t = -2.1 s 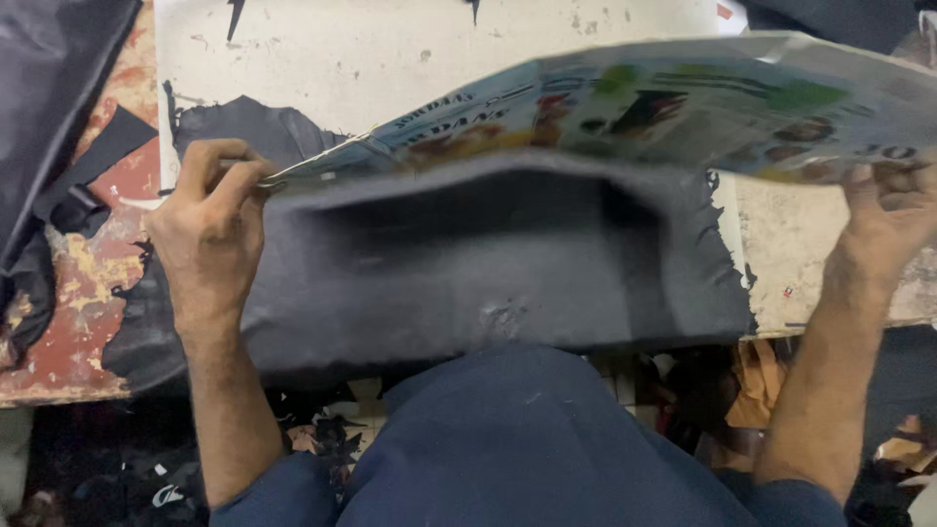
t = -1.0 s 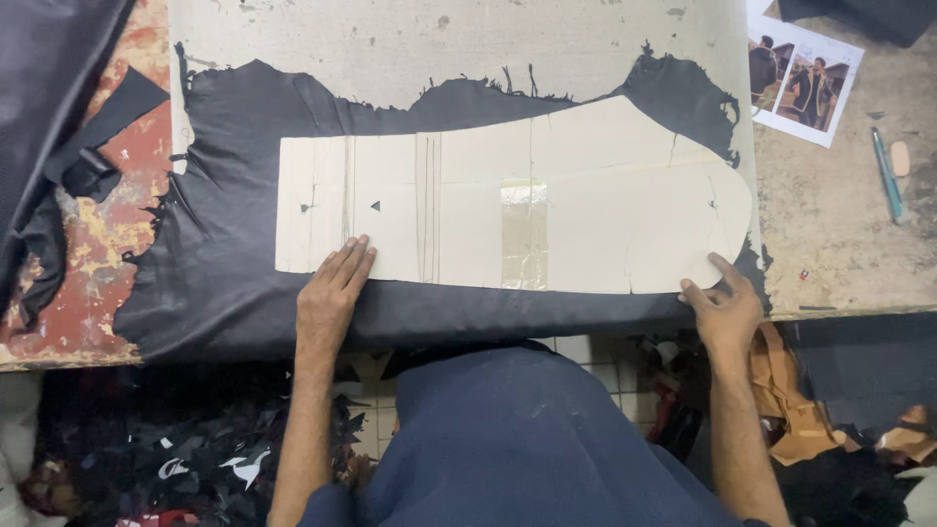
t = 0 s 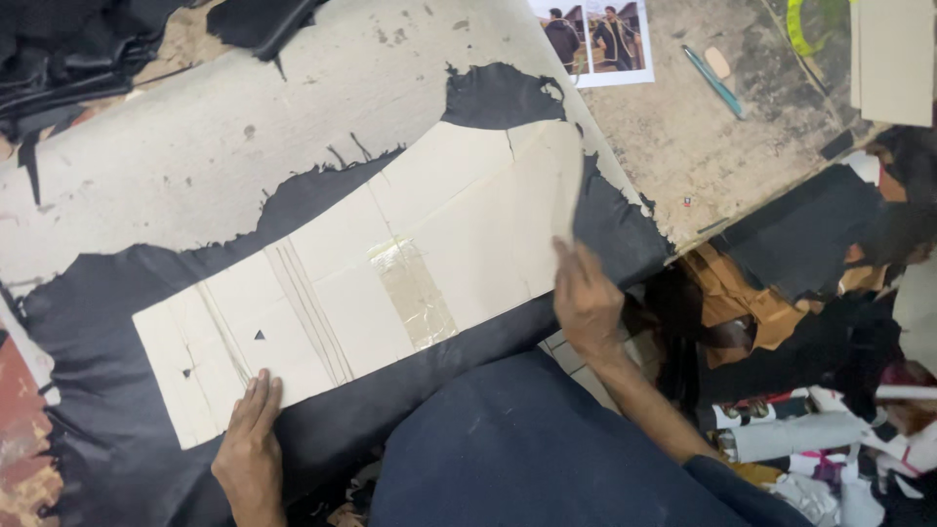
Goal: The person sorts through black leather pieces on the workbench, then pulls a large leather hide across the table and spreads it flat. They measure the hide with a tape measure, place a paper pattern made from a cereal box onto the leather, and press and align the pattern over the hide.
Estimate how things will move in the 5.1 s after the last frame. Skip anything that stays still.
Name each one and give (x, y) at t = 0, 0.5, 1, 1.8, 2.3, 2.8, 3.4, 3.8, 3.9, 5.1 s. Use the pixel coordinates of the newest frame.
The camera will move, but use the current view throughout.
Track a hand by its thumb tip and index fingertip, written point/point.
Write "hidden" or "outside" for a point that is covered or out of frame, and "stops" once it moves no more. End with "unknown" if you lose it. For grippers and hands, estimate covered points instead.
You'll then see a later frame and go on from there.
cardboard sleeve pattern: (392, 266) (395, 270) (399, 269) (391, 276) (383, 267) (384, 260) (472, 188) (355, 157) (342, 214) (336, 301)
left hand: (258, 410)/(275, 376) (252, 417)/(272, 382) (258, 410)/(273, 377) (257, 412)/(262, 383) (258, 409)/(261, 379) (280, 393)/(270, 364) (511, 345)/(495, 345) (485, 428)/(478, 421) (450, 436)/(442, 432) (247, 347)/(161, 354)
right hand: (561, 265)/(557, 239) (559, 274)/(561, 244) (576, 258)/(582, 231) (575, 273)/(577, 247) (568, 253)/(568, 231) (591, 234)/(617, 198) (515, 236)/(536, 185) (430, 159)/(392, 116) (410, 162)/(371, 128) (357, 323)/(334, 275)

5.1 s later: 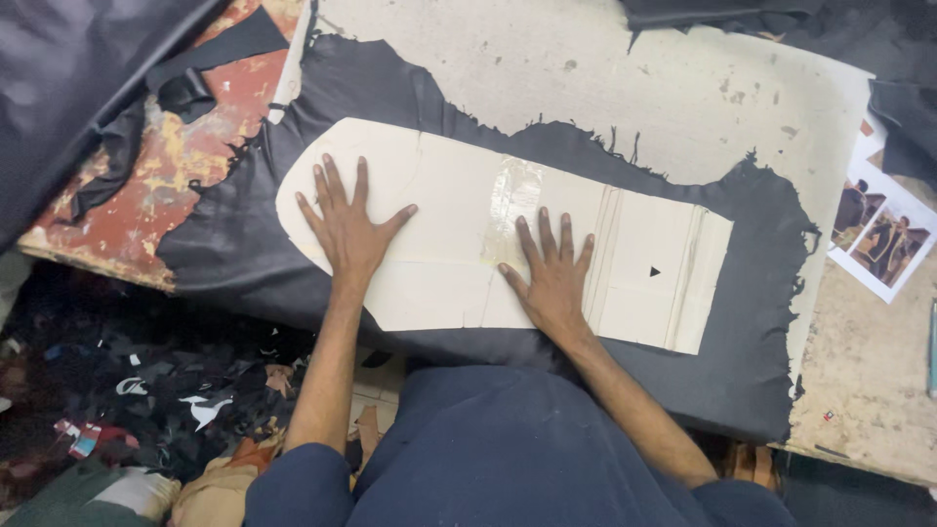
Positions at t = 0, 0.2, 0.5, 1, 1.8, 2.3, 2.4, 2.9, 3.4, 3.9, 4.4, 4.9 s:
left hand: (415, 213)/(358, 162) (413, 216)/(357, 165) (412, 219)/(355, 169) (410, 210)/(352, 162) (412, 210)/(355, 157) (406, 209)/(353, 157) (406, 208)/(353, 156) (407, 206)/(349, 153) (406, 201)/(348, 147) (414, 199)/(384, 152) (581, 268)/(569, 197) (578, 283)/(566, 212)
right hand: (502, 271)/(522, 222) (502, 275)/(521, 227) (531, 271)/(549, 224) (563, 245)/(555, 212) (621, 271)/(642, 242) (707, 304)/(684, 286) (729, 305)/(677, 286) (715, 325)/(735, 306) (605, 300)/(617, 258) (609, 238)/(623, 197) (562, 140)/(579, 126) (580, 126)/(592, 126)

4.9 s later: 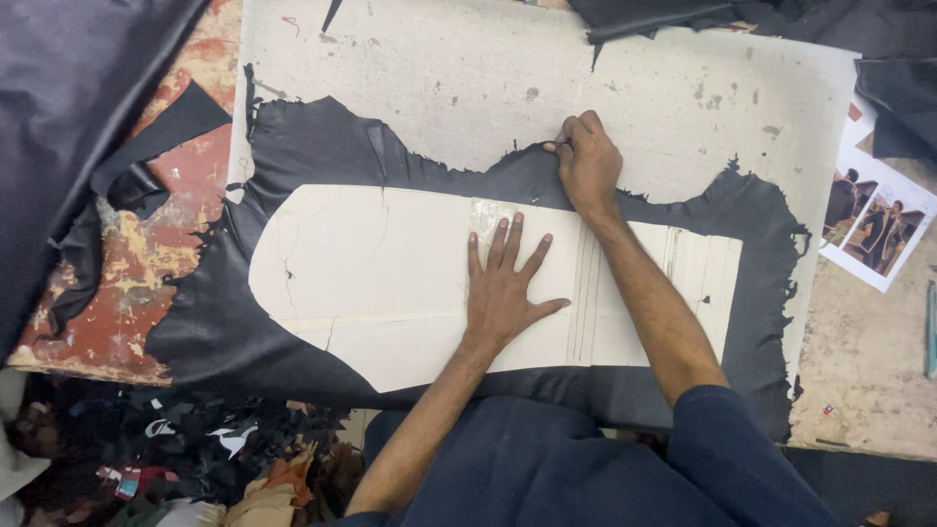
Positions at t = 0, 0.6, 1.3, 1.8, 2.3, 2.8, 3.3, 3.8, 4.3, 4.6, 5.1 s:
cardboard sleeve pattern: (486, 285) (489, 274) (493, 257) (480, 275) (510, 277) (491, 276) (504, 284) (492, 269) stops
black leather hide with ragged edges: (490, 285) (494, 279) (501, 276) (500, 272) (503, 272) (502, 272) (509, 274) (507, 267) (512, 265) (518, 253) (518, 253)
left hand: (569, 307)/(548, 237) (569, 293)/(545, 225) (530, 277)/(525, 257) (215, 239)/(183, 249) (186, 257)/(175, 267) (191, 256)/(178, 267) (185, 268)/(175, 279) (186, 266)/(173, 275) (179, 261)/(171, 268) (240, 261)/(203, 255) (310, 261)/(264, 248)
right hand: (551, 142)/(564, 142) (480, 173)/(489, 145) (466, 187)/(450, 173) (333, 290)/(315, 229) (374, 296)/(356, 240) (352, 288)/(333, 231) (364, 299)/(345, 243) (352, 278)/(335, 221) (350, 278)/(331, 219) (347, 277)/(327, 219) (349, 262)/(329, 203)

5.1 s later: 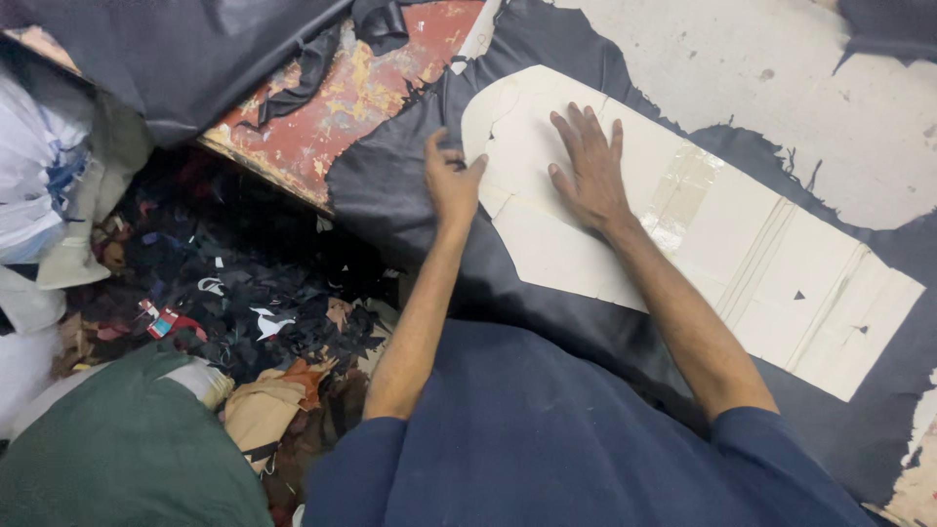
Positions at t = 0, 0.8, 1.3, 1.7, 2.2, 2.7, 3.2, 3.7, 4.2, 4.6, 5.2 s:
cardboard sleeve pattern: (668, 227) (667, 238) (658, 226) (660, 227) (658, 226) (657, 228) (658, 231) (643, 231) (643, 222) stops
left hand: (492, 157)/(456, 129) (609, 216)/(606, 199) (550, 194)/(540, 124) (564, 213)/(551, 134) (566, 218)/(557, 131) (564, 226)/(556, 136) (558, 219)/(556, 129) (545, 218)/(540, 129) (549, 211)/(541, 112) stops
right hand: (542, 165)/(552, 104) (603, 196)/(618, 164) (559, 160)/(562, 113) (598, 102)/(612, 68) (614, 65)/(637, 46) (625, 60)/(647, 52) (548, 170)/(576, 116) (745, 278)/(788, 242) (766, 289)/(819, 255) (780, 295)/(828, 263) (780, 286)/(815, 253)

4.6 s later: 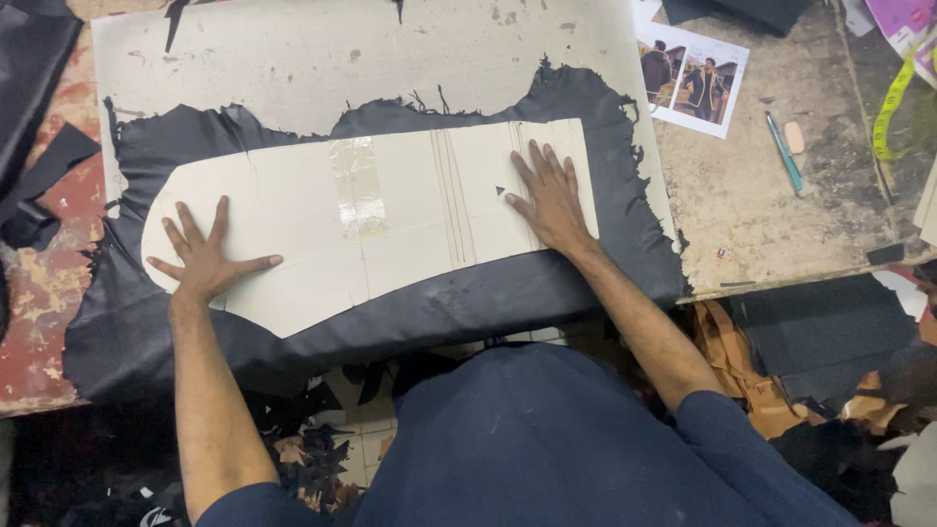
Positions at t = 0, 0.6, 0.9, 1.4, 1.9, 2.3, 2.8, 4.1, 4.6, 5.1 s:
left hand: (288, 263)/(225, 191) (288, 266)/(222, 191) (285, 275)/(225, 195) (286, 275)/(227, 201) (288, 276)/(225, 207) (295, 264)/(256, 210) (432, 227)/(385, 175) stops
right hand: (506, 196)/(515, 148) (496, 191)/(497, 150) (477, 212)/(479, 156) (485, 223)/(482, 173) (485, 214)/(479, 165) (486, 216)/(479, 166) (488, 215)/(482, 166) (485, 201)/(479, 156) (387, 150)/(377, 97) (405, 125)/(391, 119)

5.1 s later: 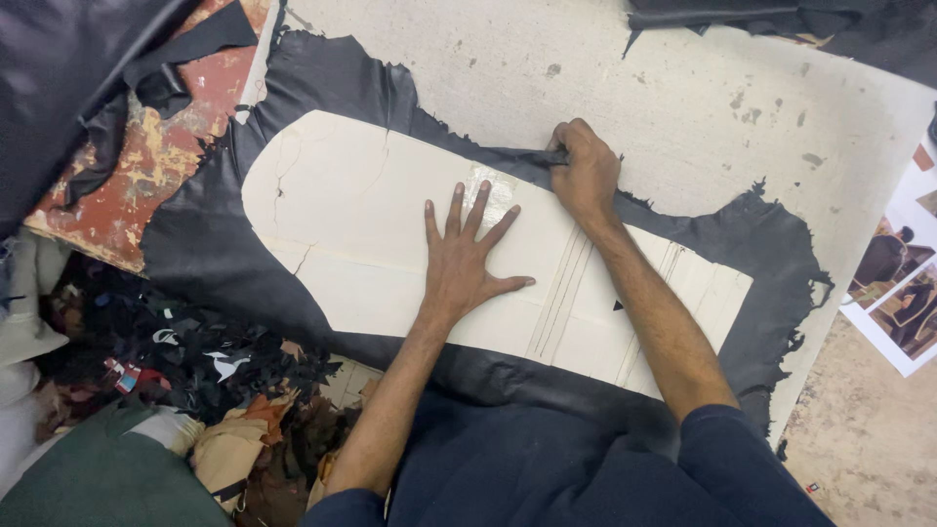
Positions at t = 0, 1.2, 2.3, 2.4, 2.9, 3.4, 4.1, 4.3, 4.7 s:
peach tailor's chalk: hidden outside outside (735, 235) (305, 106) (322, 114) (635, 229) (707, 263) (853, 328)
left hand: (536, 286)/(516, 210) (530, 262)/(524, 165) (546, 263)/(532, 162) (546, 263)/(532, 165) (546, 228)/(535, 175) (550, 240)/(535, 180) (536, 263)/(520, 176) stops
right hand: (565, 159)/(555, 148) (543, 259)/(543, 211) (911, 258)/outside (733, 210)/(748, 192) (325, 102)/(325, 83) (346, 113)/(348, 102) (637, 217)/(639, 202) (702, 245)/(703, 232) (835, 298)/(837, 285)

